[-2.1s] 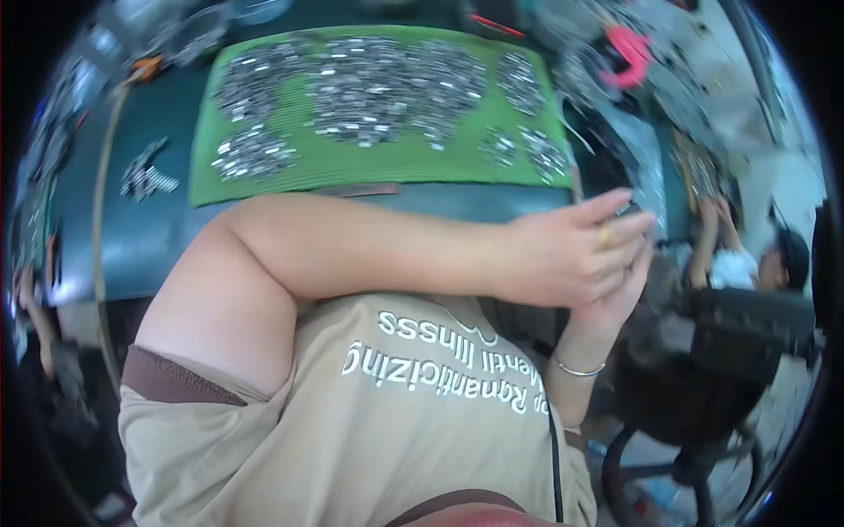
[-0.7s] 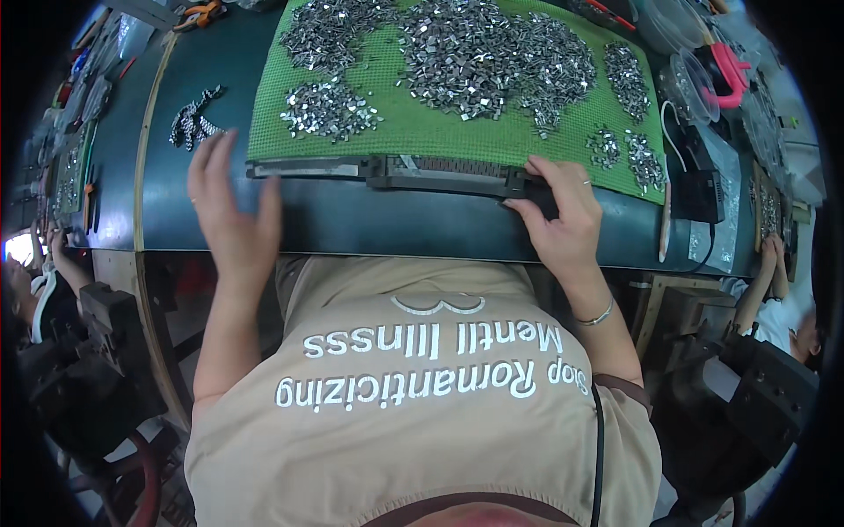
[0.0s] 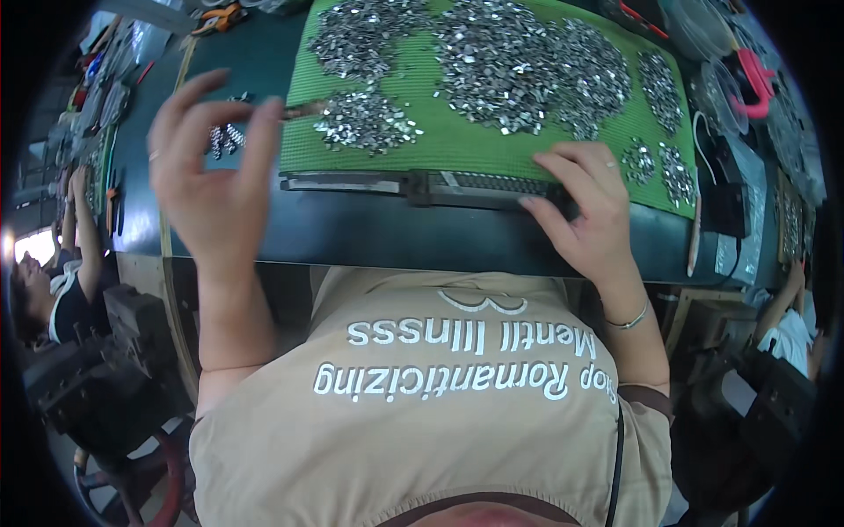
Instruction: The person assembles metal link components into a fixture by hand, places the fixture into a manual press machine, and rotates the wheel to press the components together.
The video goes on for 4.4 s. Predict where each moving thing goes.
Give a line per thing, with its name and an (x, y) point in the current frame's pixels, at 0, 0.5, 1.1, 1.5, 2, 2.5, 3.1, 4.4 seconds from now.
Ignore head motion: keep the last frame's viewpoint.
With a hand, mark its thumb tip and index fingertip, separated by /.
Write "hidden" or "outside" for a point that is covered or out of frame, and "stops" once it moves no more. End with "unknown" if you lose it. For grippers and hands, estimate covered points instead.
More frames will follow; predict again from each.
long dark metal link fixture: (455, 190) (440, 192) (440, 192) (440, 192) (471, 196) (445, 192) (483, 197) (483, 197)
left hand: (269, 106)/(245, 103) (391, 108)/(395, 97) (398, 87)/(406, 79) (414, 115)/(417, 106) (455, 190)/(460, 183) (427, 215)/(407, 129) (386, 113)/(389, 107) (450, 190)/(458, 177)
right hand: (527, 199)/(542, 158) (428, 136)/(433, 138) (501, 158)/(502, 159) (505, 167)/(495, 161) (491, 192)/(487, 185) (484, 189)/(491, 176) (482, 145)/(472, 144) (492, 151)/(489, 153)

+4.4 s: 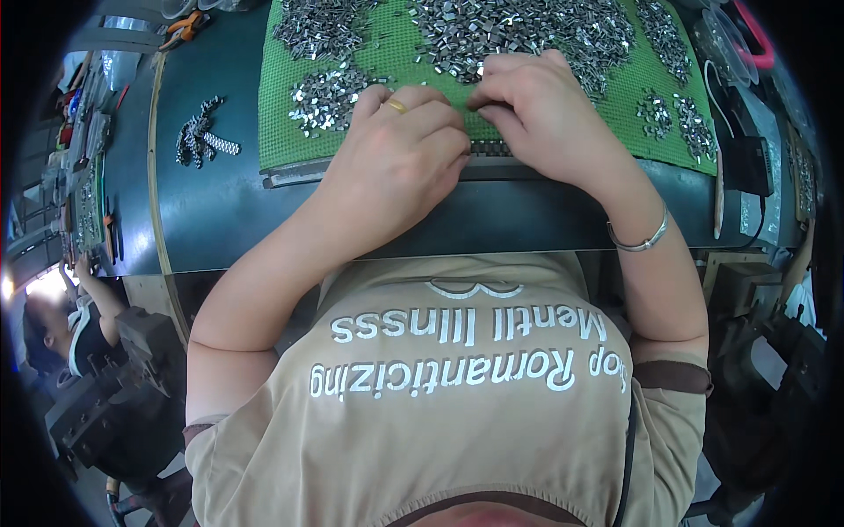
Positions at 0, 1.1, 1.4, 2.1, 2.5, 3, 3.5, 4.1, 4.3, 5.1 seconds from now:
left hand: (451, 162)/(459, 146) (476, 159)/(479, 149) (455, 173)/(471, 150) (397, 68)/(399, 60) (390, 76)/(397, 65) (476, 153)/(481, 141) (476, 169)/(505, 155) (591, 103)/(606, 94) (622, 111)/(614, 103) (577, 106)/(578, 94)
right hand: (494, 115)/(491, 117) (519, 160)/(513, 153) (515, 158)/(512, 148) (432, 113)/(425, 120) (478, 106)/(469, 106) (520, 115)/(507, 109) (525, 160)/(522, 150) (609, 145)/(614, 136) (658, 144)/(656, 136) (641, 149)/(637, 149)

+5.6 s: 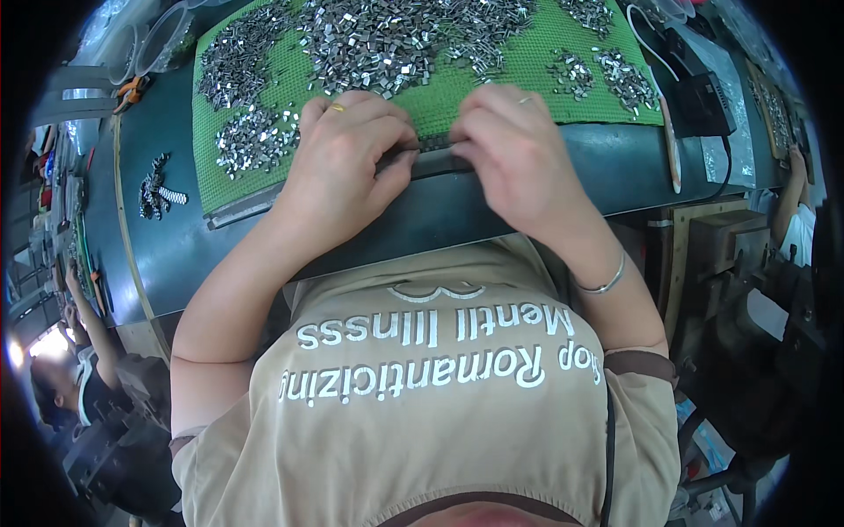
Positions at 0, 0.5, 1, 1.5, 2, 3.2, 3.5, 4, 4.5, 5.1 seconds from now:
left hand: (399, 156)/(400, 147) (405, 154)/(406, 149) (397, 166)/(409, 152) (531, 96)/(537, 92) (521, 86)/(527, 76) (504, 95)/(509, 89) (486, 88)/(488, 76) (397, 153)/(394, 144) (404, 168)/(415, 148) (391, 173)/(391, 125)
right hand: (461, 146)/(465, 146) (447, 146)/(453, 143) (435, 149)/(439, 140) (634, 120)/(633, 112) (613, 115)/(618, 114) (595, 112)/(601, 115) (606, 96)/(605, 95) (545, 109)/(546, 108) (496, 131)/(498, 129) (466, 142)/(475, 131)

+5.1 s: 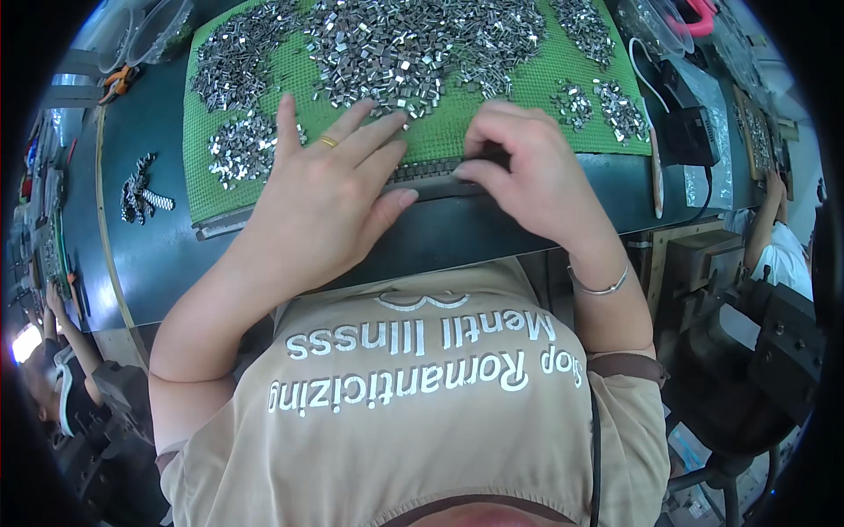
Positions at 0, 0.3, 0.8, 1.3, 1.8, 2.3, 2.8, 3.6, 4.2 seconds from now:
long dark metal link fixture: (429, 179) (400, 188) stops
left hand: (393, 192)/(396, 144) (443, 88)/(447, 76) (434, 120)/(434, 116) (400, 176)/(412, 166) (443, 79)/(439, 76) (407, 173)/(413, 145) (438, 113)/(445, 100) (387, 125)/(389, 98) (378, 179)/(395, 131)
right hand: (468, 165)/(478, 155) (510, 120)/(508, 115) (494, 121)/(501, 121) (445, 173)/(438, 150) (484, 97)/(480, 91) (473, 132)/(480, 125) (464, 178)/(460, 147) (477, 130)/(473, 112) (418, 116)/(413, 122)

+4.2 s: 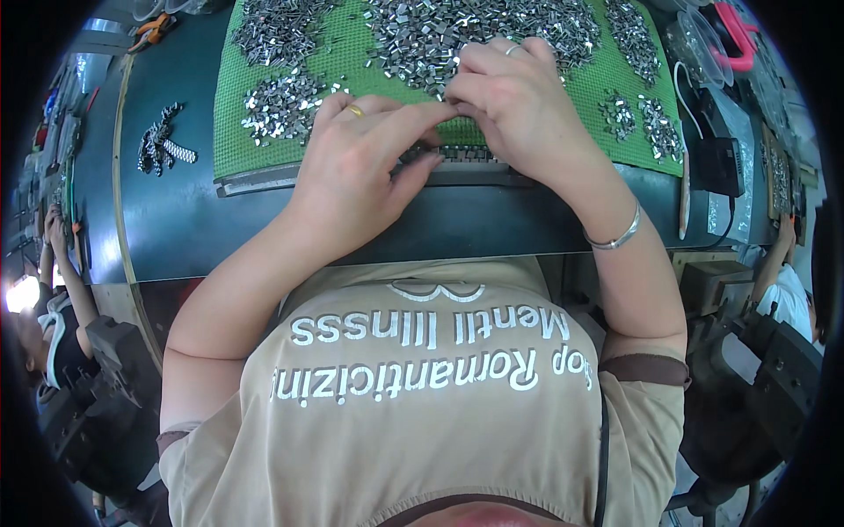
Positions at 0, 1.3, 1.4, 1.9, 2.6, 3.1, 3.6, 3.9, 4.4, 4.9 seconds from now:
long dark metal link fixture: (455, 166) (455, 166) (455, 166) (455, 166) (455, 166) (455, 166) (455, 166) (455, 166) (455, 166) (398, 172)
left hand: (421, 157)/(449, 110) (431, 149)/(440, 132) (432, 159)/(458, 116) (428, 99)/(430, 90) (412, 155)/(418, 145) (423, 89)/(431, 76) (391, 160)/(396, 153) (384, 174)/(404, 149) (399, 156)/(395, 137) (372, 160)/(384, 137)
right hand: (468, 101)/(462, 106) (487, 176)/(471, 153) (487, 175)/(471, 152) (472, 101)/(468, 102) (465, 162)/(458, 139) (458, 97)/(458, 101) (451, 97)/(453, 95) (444, 96)/(451, 95) (436, 134)/(432, 135) (430, 191)/(429, 164)

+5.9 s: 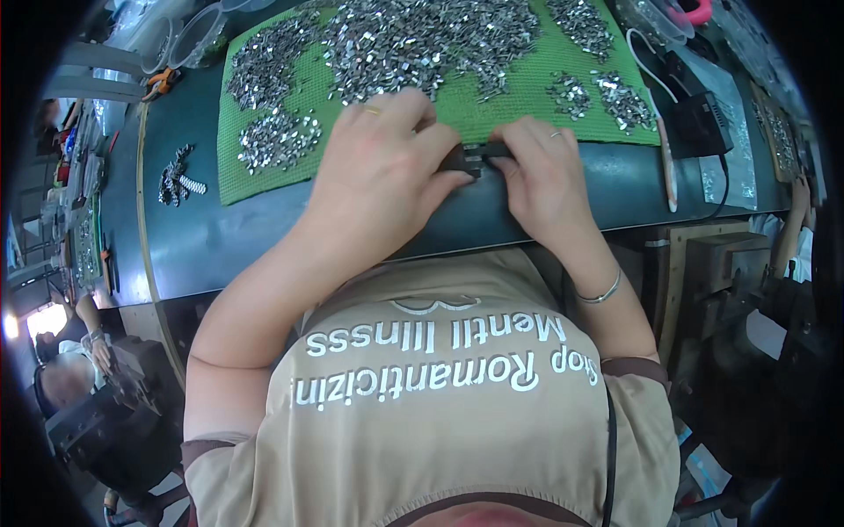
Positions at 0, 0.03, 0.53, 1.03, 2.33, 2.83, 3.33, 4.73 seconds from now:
long dark metal link fixture: (455, 161) (457, 162) (435, 186) (407, 180) (407, 180) (438, 170) stops
left hand: (438, 192)/(433, 153) (453, 178)/(450, 145) (413, 206)/(441, 160) (453, 74)/(462, 71) (475, 87)/(472, 80) (417, 158)/(413, 152) (419, 156)/(415, 151) (422, 175)/(435, 164)
right hand: (504, 161)/(501, 145) (502, 161)/(498, 145) (508, 92)/(517, 93) (530, 108)/(530, 112) (459, 183)/(467, 178) (459, 181)/(468, 178) (467, 169)/(461, 164) (473, 474)/(435, 444)

